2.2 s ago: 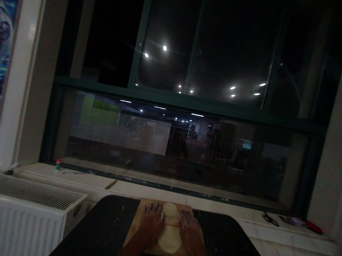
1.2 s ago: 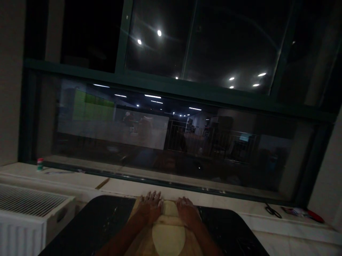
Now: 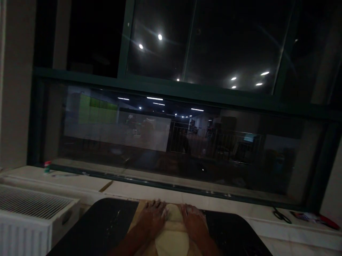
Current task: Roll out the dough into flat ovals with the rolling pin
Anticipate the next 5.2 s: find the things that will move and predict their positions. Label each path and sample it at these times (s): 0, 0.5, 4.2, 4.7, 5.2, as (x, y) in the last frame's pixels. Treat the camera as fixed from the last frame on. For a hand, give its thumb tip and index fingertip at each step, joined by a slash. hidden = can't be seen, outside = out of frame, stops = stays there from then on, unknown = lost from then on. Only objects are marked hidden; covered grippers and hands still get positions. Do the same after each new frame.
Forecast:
wooden rolling pin: (175, 226) (173, 217) outside (177, 230) (173, 243)
left hand: (163, 211)/(166, 205) (162, 202)/(162, 202) (153, 253)/(162, 233) (163, 211)/(165, 201) (160, 232)/(166, 218)

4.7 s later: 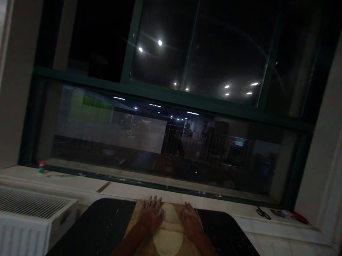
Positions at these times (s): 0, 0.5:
wooden rolling pin: (172, 227) (169, 239)
left hand: (159, 210)/(162, 201) (157, 229)/(163, 216)
right hand: (185, 214)/(181, 206) (182, 238)/(177, 228)

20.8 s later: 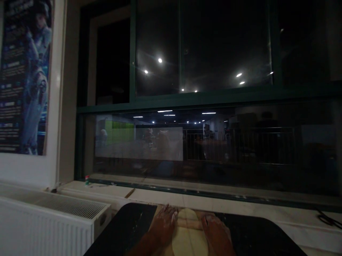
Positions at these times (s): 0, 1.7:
wooden rolling pin: (189, 224) (189, 237)
left hand: (173, 220)/(179, 215) (174, 254)/(178, 236)

